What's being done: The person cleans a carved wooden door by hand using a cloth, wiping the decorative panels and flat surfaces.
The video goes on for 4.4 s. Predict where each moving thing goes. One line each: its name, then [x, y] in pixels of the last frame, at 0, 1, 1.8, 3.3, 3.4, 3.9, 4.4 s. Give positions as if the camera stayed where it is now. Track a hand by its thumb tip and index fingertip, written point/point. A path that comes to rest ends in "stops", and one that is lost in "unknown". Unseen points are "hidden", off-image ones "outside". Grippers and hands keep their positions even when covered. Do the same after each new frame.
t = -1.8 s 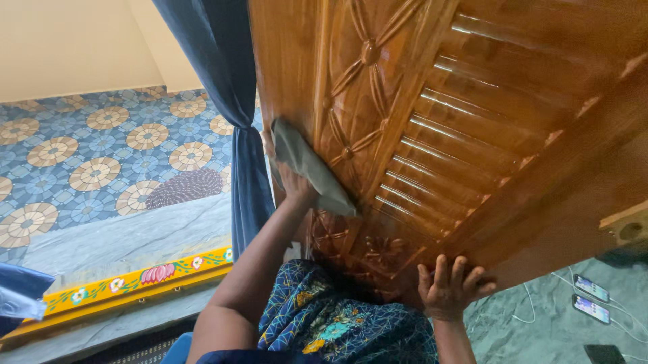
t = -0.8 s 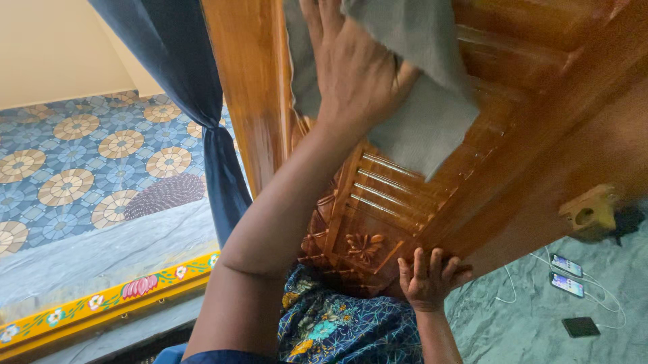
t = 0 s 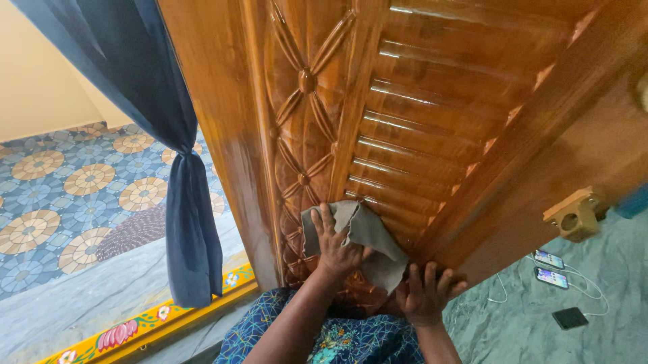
gray cleaning cloth: [356, 241] [337, 250] [385, 173] [394, 287] [395, 281] [425, 218] [473, 141]
left hand: [376, 244]/[364, 215] [327, 265]/[339, 244] [329, 276]/[323, 253] [328, 274]/[324, 256] [327, 274]/[324, 256] [325, 275]/[324, 258] [322, 277]/[321, 260]
right hand: [404, 279]/[414, 266] [334, 275]/[345, 252] [356, 161]/[401, 103] [399, 280]/[423, 265] [399, 271]/[421, 255] [414, 196]/[449, 168] [470, 72]/outside

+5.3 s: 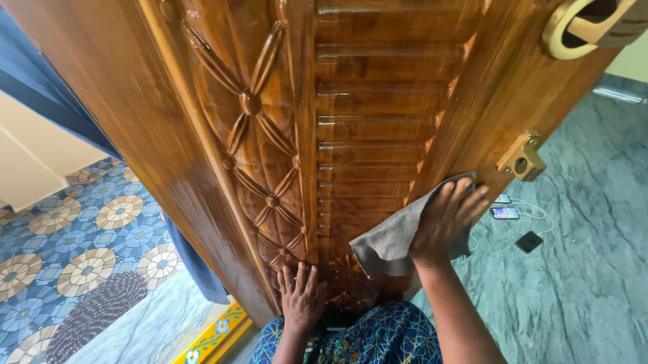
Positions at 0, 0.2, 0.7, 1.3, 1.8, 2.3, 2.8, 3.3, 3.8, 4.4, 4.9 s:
gray cleaning cloth: [410, 233] [409, 237] [418, 240] [395, 208] [343, 97] [318, 202] [319, 259] [262, 220] [257, 96] [381, 154] [380, 228]
left hand: [322, 284]/[313, 267] [334, 292]/[308, 269] [431, 301]/[437, 290] [422, 220]/[421, 196] [411, 113]/[376, 94] [364, 206]/[336, 186] [346, 262]/[333, 248] [303, 223]/[277, 202] [323, 94]/[271, 51] [439, 180]/[411, 130] [403, 246]/[420, 232]
right hand: [414, 206]/[453, 182] [405, 219]/[443, 196] [416, 232]/[435, 203] [441, 237]/[476, 210] [448, 229]/[489, 205] [440, 227]/[488, 206] [436, 225]/[482, 204] [442, 228]/[489, 207] [446, 228]/[493, 208] [444, 229]/[488, 209] [559, 239]/[610, 237]

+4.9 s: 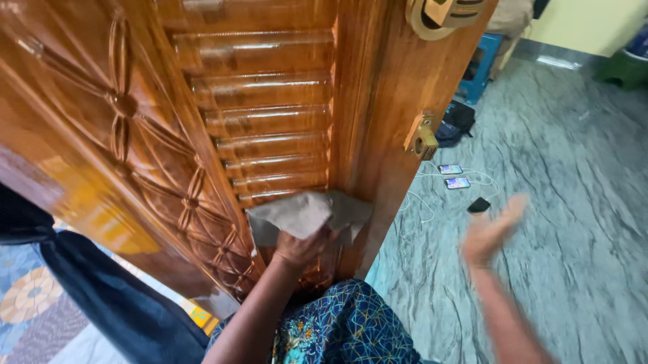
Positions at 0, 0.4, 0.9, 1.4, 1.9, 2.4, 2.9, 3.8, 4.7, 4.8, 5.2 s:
gray cleaning cloth: [307, 217] [312, 237] [199, 126] [291, 174] [288, 210] [256, 163] [294, 81] [341, 214] [323, 232] [318, 232] [302, 227]
left hand: [332, 232]/[344, 217] [335, 246]/[333, 224] [275, 142]/[226, 97] [334, 182]/[330, 153] [309, 230]/[302, 204] [278, 286]/[267, 261] [272, 290]/[264, 265] [269, 280]/[264, 264] [338, 273]/[332, 245] [337, 269]/[331, 238] [332, 239]/[333, 223]
right hand: [476, 207]/[518, 199] [573, 227]/[615, 215] [450, 191]/[454, 173] [357, 245]/[354, 227] [274, 240]/[287, 196] [229, 163]/[243, 97] outside [343, 191]/[373, 165] [348, 214]/[362, 196] [340, 224]/[356, 200] [332, 250]/[344, 229]

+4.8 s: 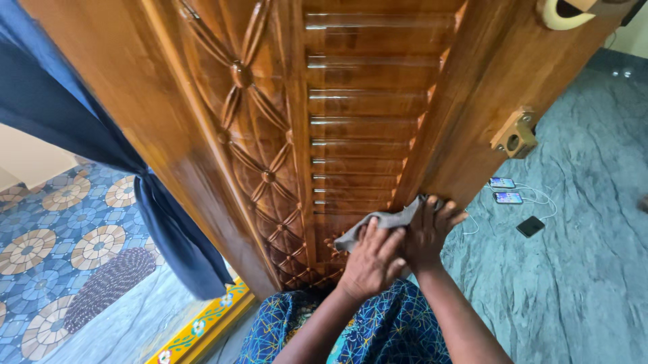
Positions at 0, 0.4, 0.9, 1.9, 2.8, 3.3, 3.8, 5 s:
gray cleaning cloth: [383, 224] [369, 216] [350, 89] [335, 252] [299, 170] [195, 121] [269, 225] [205, 97]
left hand: [403, 262]/[400, 232] [398, 233]/[399, 218] [403, 75]/[376, 17] [358, 265]/[348, 251] [319, 153]/[282, 126] [244, 125]/[193, 112] [284, 214]/[257, 202] [233, 78]/[179, 58]
right hand: [402, 220]/[422, 199] [390, 245]/[405, 226] stops

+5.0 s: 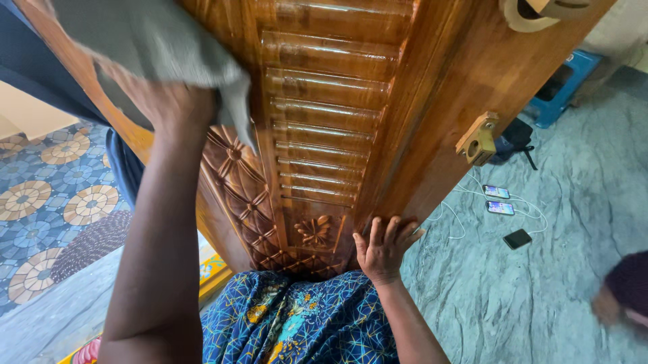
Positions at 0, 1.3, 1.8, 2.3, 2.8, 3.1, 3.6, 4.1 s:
gray cleaning cloth: [157, 56] [365, 221] [315, 239] [278, 201] [330, 77] [454, 92] [404, 190] [372, 220]
left hand: [188, 39]/[129, 10] [370, 233]/[382, 212] [327, 253]/[327, 232] [284, 190]/[262, 173] [372, 54]/outside [473, 130]/[464, 64] [411, 212]/[420, 180] [376, 241]/[385, 219]
right hand: [355, 236]/[378, 219] [354, 238]/[386, 214] [354, 238]/[377, 219] [353, 239]/[376, 220] [354, 238]/[376, 221] [355, 240]/[376, 222] [361, 244]/[380, 221] [348, 267]/[366, 242]

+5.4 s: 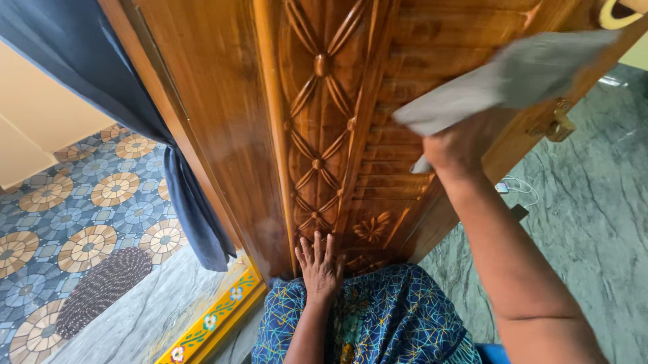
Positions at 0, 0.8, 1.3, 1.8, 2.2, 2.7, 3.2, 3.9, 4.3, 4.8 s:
gray cleaning cloth: [496, 86] [340, 115] [255, 131] [288, 232] [314, 224] [275, 175] [195, 73] [296, 239] [333, 227] hidden
left hand: [343, 255]/[329, 234] [348, 246]/[328, 224] [338, 252]/[316, 234] [336, 258]/[313, 244] [336, 255]/[314, 241] [337, 254]/[314, 239] [335, 252]/[311, 239] [332, 257]/[305, 244] stops

